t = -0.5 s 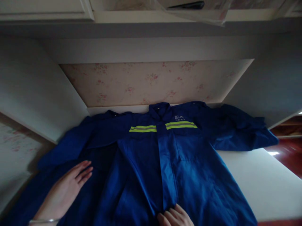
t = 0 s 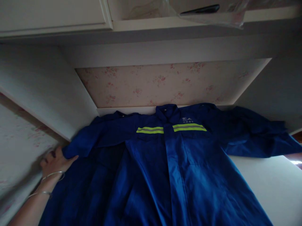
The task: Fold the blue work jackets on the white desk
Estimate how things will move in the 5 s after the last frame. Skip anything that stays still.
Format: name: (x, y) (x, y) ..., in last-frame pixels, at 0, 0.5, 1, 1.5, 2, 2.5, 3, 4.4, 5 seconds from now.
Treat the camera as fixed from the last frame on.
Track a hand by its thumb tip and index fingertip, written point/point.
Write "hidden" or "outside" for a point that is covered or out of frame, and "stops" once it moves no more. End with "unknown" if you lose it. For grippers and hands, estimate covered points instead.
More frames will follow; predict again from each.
blue work jacket with reflective stripes: (172, 164) (172, 161) (172, 161) (173, 162) (179, 163) (179, 162) (175, 160) (173, 159) (171, 160)
left hand: (82, 152)/(68, 150) (78, 139)/(83, 138) (153, 168)/(156, 166) (147, 159)/(150, 153) (183, 178)/(184, 163) (184, 181)/(185, 166) (184, 182)/(185, 167) (147, 148)/(153, 149) (160, 174)/(160, 165)

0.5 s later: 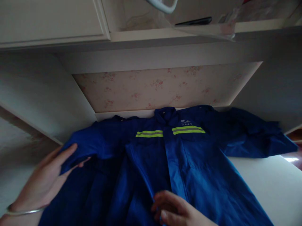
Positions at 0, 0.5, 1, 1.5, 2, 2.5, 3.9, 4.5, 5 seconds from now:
blue work jacket with reflective stripes: (172, 166) (172, 166) (174, 166) (179, 167) (179, 166) (175, 164) stops
left hand: (76, 148)/(81, 146) (153, 175)/(157, 172) (147, 165)/(150, 158) (184, 183)/(185, 167) (185, 186)/(186, 170) (186, 187)/(186, 171) (147, 153)/(152, 153) (161, 180)/(161, 170) (171, 192)/(173, 179)

